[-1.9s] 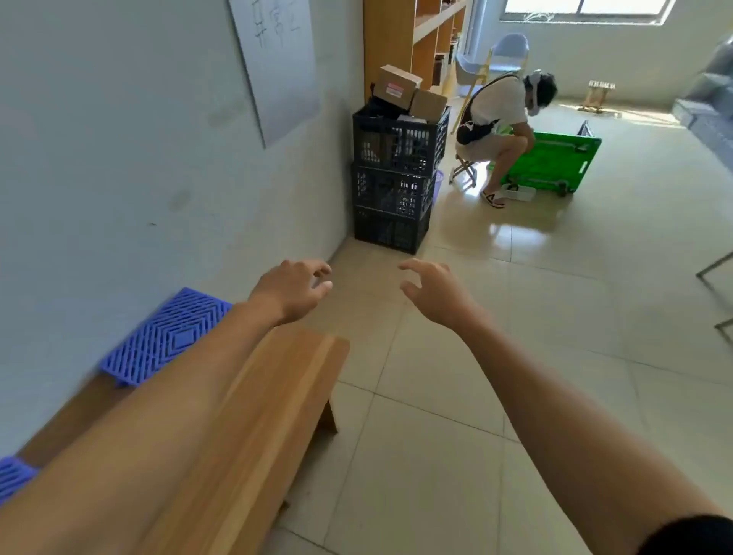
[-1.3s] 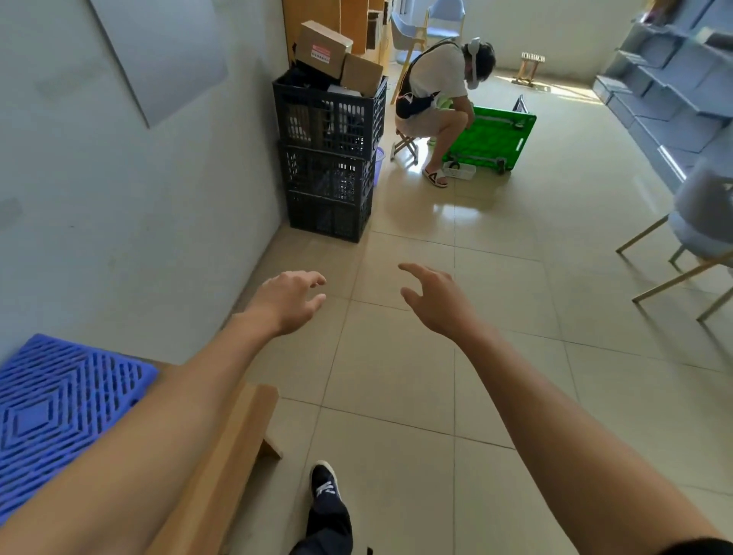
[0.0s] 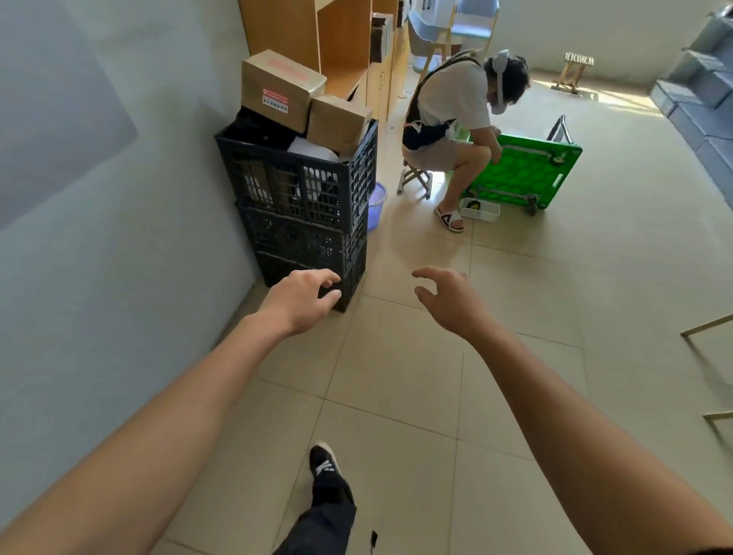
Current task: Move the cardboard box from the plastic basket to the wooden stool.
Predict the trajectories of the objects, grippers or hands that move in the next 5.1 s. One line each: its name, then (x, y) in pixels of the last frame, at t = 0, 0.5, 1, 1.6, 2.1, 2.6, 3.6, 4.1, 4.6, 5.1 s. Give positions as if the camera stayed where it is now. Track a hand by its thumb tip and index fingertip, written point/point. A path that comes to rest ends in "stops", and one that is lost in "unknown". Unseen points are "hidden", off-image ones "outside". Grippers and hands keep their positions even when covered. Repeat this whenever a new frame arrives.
black plastic basket: (300, 172) (300, 172) (300, 172) (300, 172) (300, 172) (312, 168) (307, 161) (313, 162) (309, 182) (310, 260)
cardboard box with red sticker: (282, 89) (282, 89) (282, 89) (282, 89) (282, 89) (282, 88) (285, 90) (288, 88) (283, 110) (278, 196)
cardboard box with torn sticker: (338, 124) (338, 124) (338, 124) (338, 124) (338, 124) (345, 122) (349, 115) (355, 110) (353, 120) (354, 181)
left hand: (338, 292)/(337, 279) (337, 190)/(337, 186) (342, 138)/(336, 133) (297, 123)/(277, 122) (293, 128)/(273, 134) (286, 115)/(276, 128) (277, 105)/(265, 132) (282, 123)/(275, 132) (287, 145)/(273, 159) (306, 242)/(294, 259)
right hand: (420, 290)/(415, 276) (404, 185)/(401, 177) (400, 127)/(395, 121) (351, 89)/(347, 84) (332, 93)/(327, 89) (317, 96)/(311, 100) (306, 75)/(300, 90) (311, 65)/(297, 81) (299, 82)/(277, 98) (284, 157)/(251, 176)

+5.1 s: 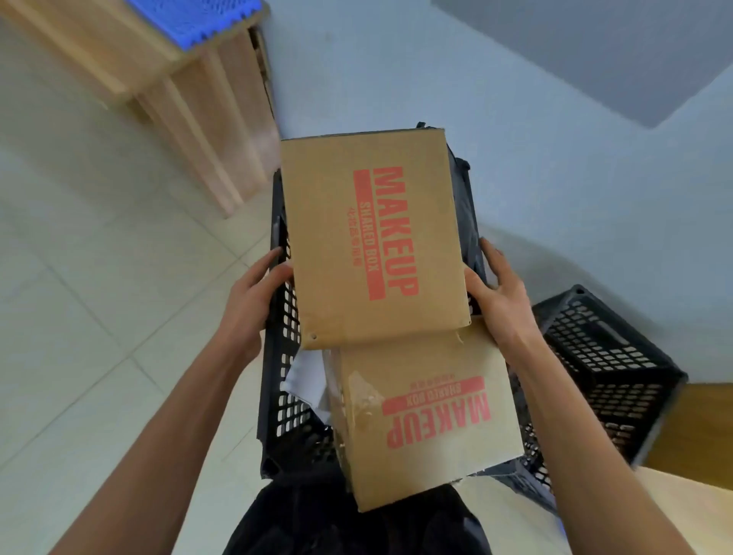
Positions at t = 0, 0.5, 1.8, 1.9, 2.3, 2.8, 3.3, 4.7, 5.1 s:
black plastic basket: (378, 320) (228, 276) outside outside outside outside outside outside outside
cardboard box with red sticker: (374, 237) (109, 160) outside outside outside outside outside outside outside
cardboard box with torn sticker: (426, 412) (248, 304) outside outside outside outside outside outside outside
left hand: (293, 264)/(292, 249) (51, 229)/(71, 229) outside outside outside outside outside outside outside
right hand: (458, 262)/(479, 232) (208, 154)/(246, 130) outside outside outside outside outside outside outside

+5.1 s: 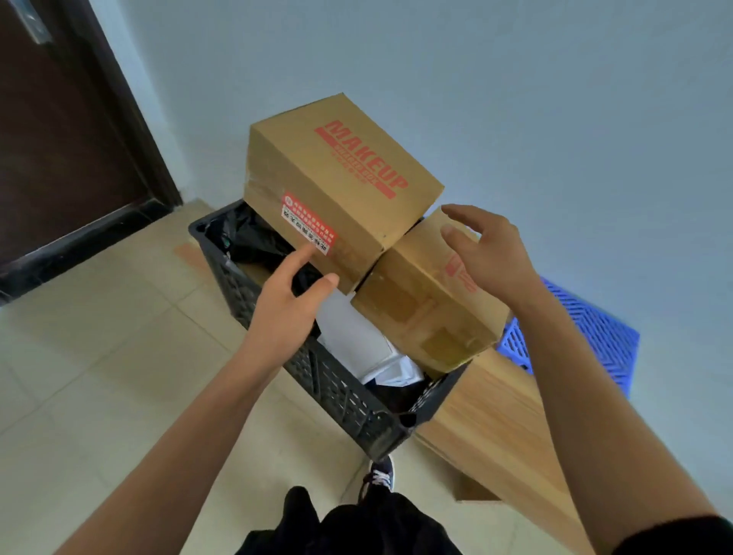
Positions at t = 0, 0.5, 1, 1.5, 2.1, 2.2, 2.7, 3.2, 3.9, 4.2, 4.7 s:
cardboard box with red sticker: (338, 189) (338, 189) (338, 189) (338, 189) (342, 191) (339, 189) (320, 154) (212, 85) (106, 83) (98, 83) (100, 104)
left hand: (331, 272)/(319, 238) (334, 307)/(337, 274) (283, 381)/(291, 341) (216, 288)/(229, 260) (267, 154)/(277, 129) (268, 144)/(281, 129) (226, 109)/(247, 102) (77, 51)/(103, 52) (23, 118)/(13, 60) outside outside
right hand: (446, 229)/(440, 210) (417, 282)/(418, 255) (379, 373)/(383, 333) (340, 297)/(366, 252) (358, 234)/(398, 220) (363, 225)/(383, 212) (337, 178)/(371, 163) (208, 126)/(237, 111) (9, 33)/(68, 61) (75, 94)/(89, 87) (75, 106)/(126, 84)

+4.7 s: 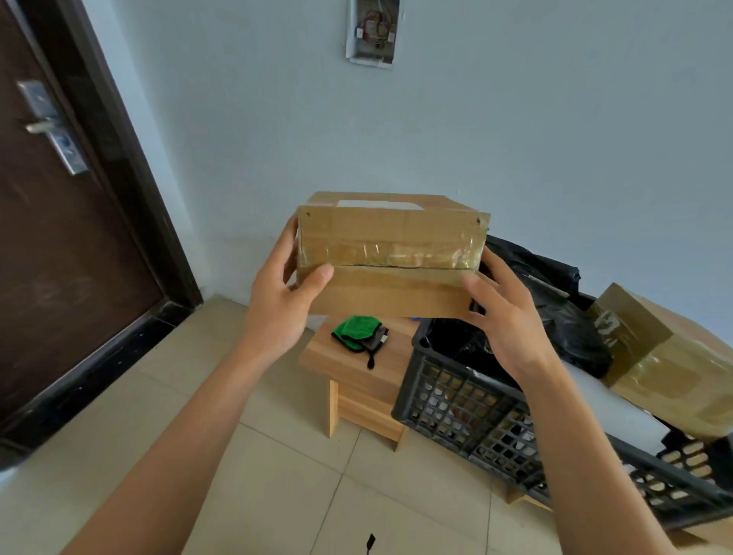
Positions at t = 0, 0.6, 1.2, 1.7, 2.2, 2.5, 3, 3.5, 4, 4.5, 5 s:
cardboard box with red sticker: (392, 255) (428, 248) (428, 295) (381, 281) (285, 238) (267, 244) (297, 233) (306, 232) (337, 254) (357, 253) (381, 266)
left hand: (335, 264)/(308, 213) (373, 288)/(339, 240) (394, 269)/(390, 254) (328, 281)/(343, 275) (251, 267)/(215, 247) (238, 285)/(190, 268) (236, 262)/(209, 249) (256, 224)/(244, 198) (303, 245)/(299, 224) (330, 240)/(331, 228) (356, 252)/(358, 237)
right hand: (463, 273)/(466, 243) (521, 250)/(496, 242) (539, 258)/(491, 261) (484, 239)/(472, 221) (326, 269)/(367, 245) (291, 269)/(356, 248) (324, 246)/(366, 230) (351, 223)/(367, 215) (353, 247)/(377, 229) (358, 243)/(378, 232) (382, 257)/(399, 249)

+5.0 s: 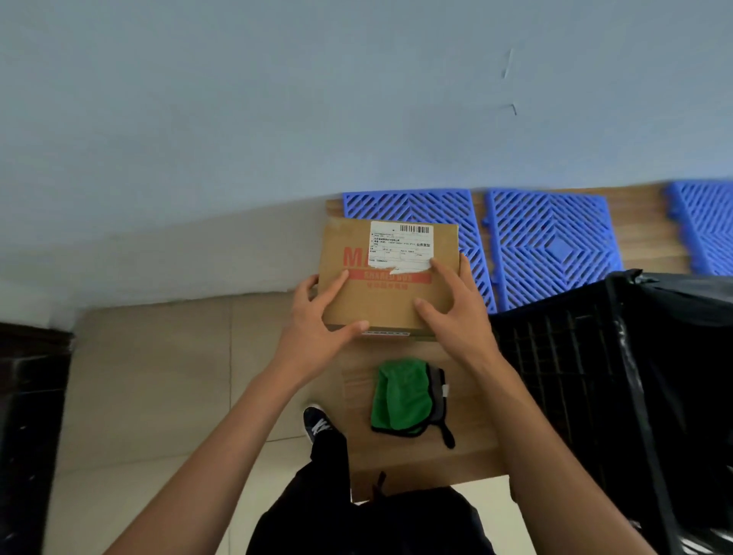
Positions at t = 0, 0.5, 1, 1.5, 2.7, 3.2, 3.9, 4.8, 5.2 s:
cardboard box with red sticker: (389, 277) (402, 211) (409, 192) (409, 194) (401, 212) stops
left hand: (368, 321)/(343, 268) (388, 249)/(361, 207) (401, 229)/(371, 193) (406, 229)/(374, 191) (673, 347)/(671, 316) outside outside outside outside
right hand: (416, 300)/(432, 259) (429, 226)/(440, 195) (438, 203)/(442, 173) (435, 211)/(438, 195) outside outside outside outside outside

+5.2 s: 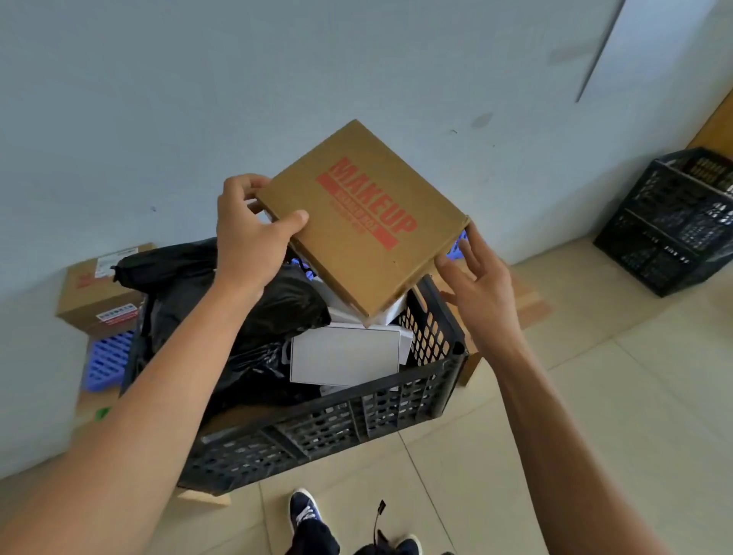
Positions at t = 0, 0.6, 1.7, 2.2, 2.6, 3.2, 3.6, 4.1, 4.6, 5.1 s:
cardboard box with torn sticker: (362, 220) (337, 233) (183, 434) (78, 496) outside outside outside outside outside outside
left hand: (303, 210)/(267, 181) (263, 239)/(222, 199) outside outside outside unknown
right hand: (439, 254)/(462, 212) (425, 272)/(442, 228) (325, 487)/(341, 404) outside/(225, 487) outside/(142, 534) outside outside (1, 485)/outside outside outside

